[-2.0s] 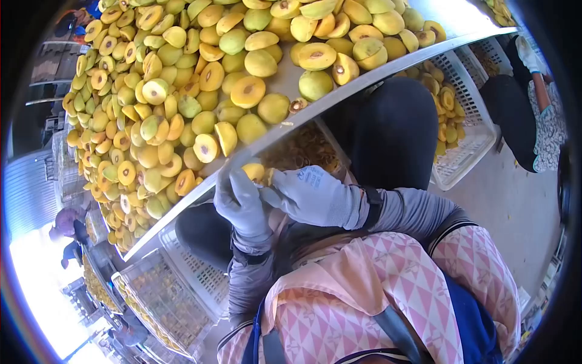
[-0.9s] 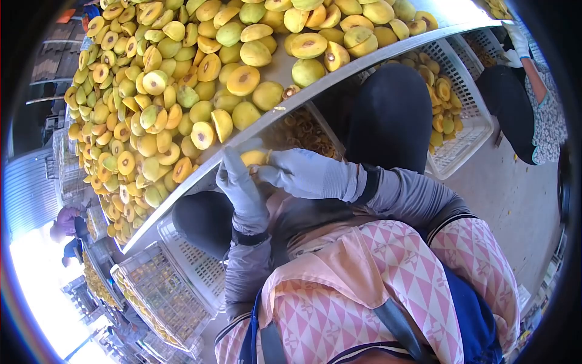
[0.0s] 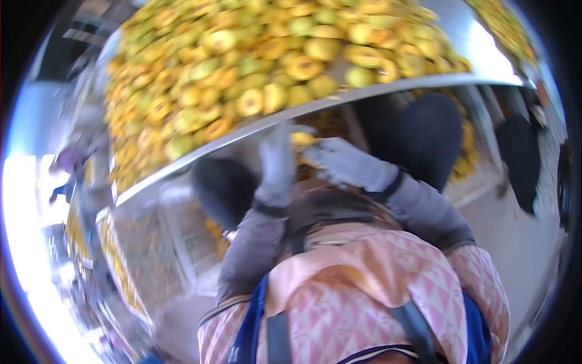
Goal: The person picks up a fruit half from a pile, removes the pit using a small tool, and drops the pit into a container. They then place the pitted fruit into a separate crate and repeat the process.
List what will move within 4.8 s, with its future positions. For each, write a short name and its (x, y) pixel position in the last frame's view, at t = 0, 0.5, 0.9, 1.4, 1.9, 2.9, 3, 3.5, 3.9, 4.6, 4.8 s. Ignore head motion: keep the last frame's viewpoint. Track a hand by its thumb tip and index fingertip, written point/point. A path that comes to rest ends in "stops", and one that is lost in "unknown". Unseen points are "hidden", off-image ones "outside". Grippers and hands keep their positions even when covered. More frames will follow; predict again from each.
small wooden-handled pitting tool: (312, 150) (299, 157) (315, 159) (312, 165) (315, 170) (311, 153) (317, 151) (321, 119) (325, 100) (335, 103) (338, 103)
yellow peach half: (302, 140) (287, 150) (303, 142) (297, 147) (297, 149) hidden hidden hidden hidden hidden hidden
yellow peach half: (274, 98) (274, 98) (274, 98) (274, 98) (274, 98) (274, 98) (274, 98) (267, 91) (294, 110) (308, 113) (289, 93)
left hand: (286, 124)/(305, 134) (269, 131)/(294, 137) (284, 120)/(309, 130) (277, 126)/(303, 134) (280, 130)/(303, 137) (223, 129)/(218, 112) (258, 109)/(260, 87) (270, 93)/(265, 76) (284, 103)/(285, 92) (311, 122)/(310, 92) (283, 96)/(287, 76)
right hand: (305, 156)/(303, 166) (290, 167)/(287, 170) (306, 152)/(309, 165) (305, 155)/(307, 169) (306, 160)/(310, 178) (310, 163)/(317, 151) (311, 158)/(319, 151) (316, 127)/(317, 124) (315, 111)/(312, 110) (323, 106)/(318, 109) (328, 107)/(321, 101)

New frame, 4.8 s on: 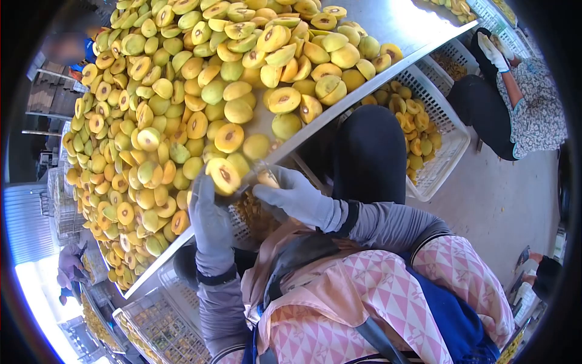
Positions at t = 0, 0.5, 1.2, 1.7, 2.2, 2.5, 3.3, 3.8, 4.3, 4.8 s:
small wooden-handled pitting tool: (265, 178) (275, 179) (269, 180) (267, 191) (216, 161) (215, 163) (212, 169) (212, 164) stops
yellow peach half: (223, 176) (238, 113) (262, 43) stops
left hand: (215, 189)/(212, 167) (283, 101)/(274, 70) (287, 94)/(280, 82) (216, 159)/(202, 143) (221, 171)/(212, 165) (216, 164)/(210, 163) (212, 169)/(205, 166) (215, 168)/(206, 170) stops
right hand: (255, 190)/(249, 181) (264, 194)/(254, 178) (258, 194)/(249, 182) (257, 204)/(253, 191) (221, 164)/(220, 149) (223, 165)/(224, 154) (223, 171)/(225, 160) (221, 164)/(223, 155) (225, 166)/(227, 156) (225, 167)/(225, 157)

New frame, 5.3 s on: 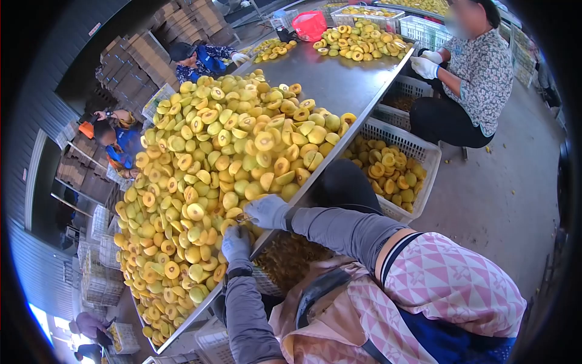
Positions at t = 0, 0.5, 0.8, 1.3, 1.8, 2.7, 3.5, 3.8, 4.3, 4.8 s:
small wooden-handled pitting tool: (244, 218) (242, 221) (244, 218) (247, 218) (246, 207) (241, 207) (242, 213) (241, 212) (242, 197) (242, 200)
left hand: (244, 226)/(240, 230) (247, 228)/(242, 229) (246, 228)/(241, 229) (244, 228)/(240, 230) (242, 227)/(240, 227) (246, 225)/(234, 218) (180, 241)/(173, 243) (188, 222)/(178, 225) (216, 208)/(212, 202) (164, 252)/(159, 256)
right hand: (252, 219)/(253, 213) (253, 219)/(253, 213) (252, 220)/(251, 212) (252, 219)/(249, 209) (249, 213)/(247, 202) (244, 209)/(242, 201) (244, 216)/(242, 207) (243, 218)/(240, 208) (241, 206)/(244, 196) (238, 207)/(239, 197)

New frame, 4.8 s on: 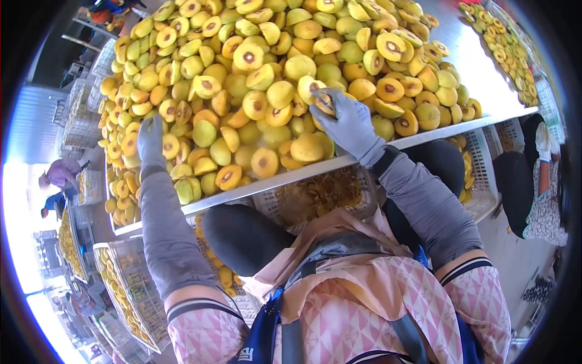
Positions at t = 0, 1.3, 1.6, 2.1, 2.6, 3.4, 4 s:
small wooden-handled pitting tool: (324, 102) (325, 101) (331, 94) (360, 178) (367, 172) (334, 190) (338, 191)
yellow peach half: hidden (256, 59) (243, 74) (322, 201) (335, 194) (321, 190) (328, 188)
left hand: (158, 116)/(150, 118) (260, 64)/(253, 46) (243, 81)/(232, 53) (316, 204)/(311, 173) (321, 194)/(327, 184) (320, 179)/(315, 159) (319, 179)/(321, 160)
right hand: (313, 109)/(321, 94) (320, 112)/(326, 99) (320, 107)/(327, 94) (343, 199)/(335, 184) (352, 186)/(342, 176) (338, 212)/(344, 197) (338, 210)/(345, 200)

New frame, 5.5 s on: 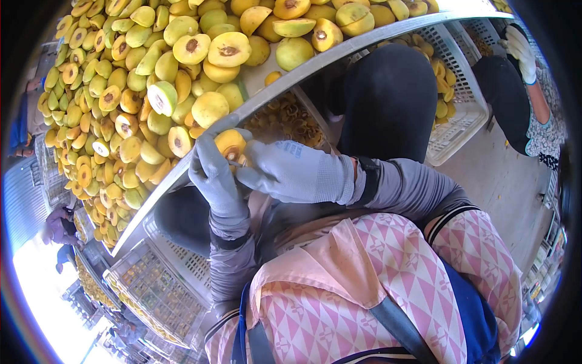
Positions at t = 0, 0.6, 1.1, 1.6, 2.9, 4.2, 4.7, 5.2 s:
small wooden-handled pitting tool: (240, 158) (241, 166) (238, 167) (237, 177) (256, 174) (236, 122) (230, 140) (234, 140)
yellow peach half: (230, 147) (232, 152) (230, 156) (232, 165) (222, 182) hidden hidden hidden
yellow-green peach half: (162, 97) (162, 97) (162, 97) (162, 97) (162, 97) (219, 150) (208, 150) (215, 143)
left hand: (213, 139)/(228, 121) (216, 145)/(232, 133) (206, 151)/(226, 137) (213, 165)/(219, 147) (208, 179)/(200, 162) (218, 155)/(214, 134) (183, 151)/(190, 125) (189, 152)/(196, 117)
right hand: (247, 177)/(249, 168) (249, 188)/(248, 182) (250, 192)/(251, 190) (233, 191)/(236, 181) (252, 175)/(259, 185) (237, 150)/(236, 130) (241, 165)/(238, 142) (243, 164)/(247, 145)

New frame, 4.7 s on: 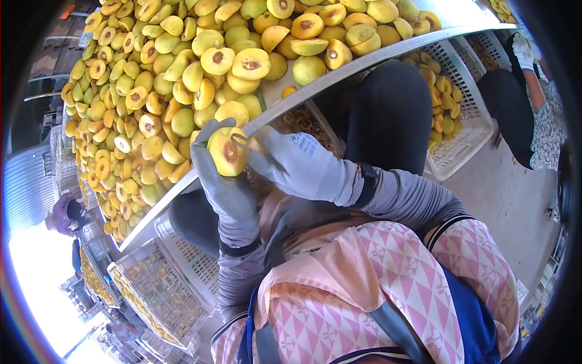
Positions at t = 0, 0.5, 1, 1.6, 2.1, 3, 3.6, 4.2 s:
small wooden-handled pitting tool: (249, 143) (253, 143) (256, 168) (253, 144) (253, 161) (256, 143) (259, 152) (258, 153)
yellow-green peach half: (228, 151) (235, 145) (235, 146) (237, 143) (237, 138) (243, 142) (247, 149) (246, 149)
left hand: (208, 146)/(215, 126) (214, 147)/(221, 120) (252, 142)/(233, 125) (229, 145)/(225, 121) (246, 136)/(226, 116) (262, 135)/(241, 122) (254, 134)/(247, 123) (251, 132)/(241, 120)
right hand: (257, 165)/(256, 145) (259, 164)/(264, 148) (260, 181)/(259, 162) (265, 167)/(251, 151) (259, 174)/(263, 160) (265, 168)/(258, 150) (269, 173)/(264, 162) (264, 173)/(257, 159)

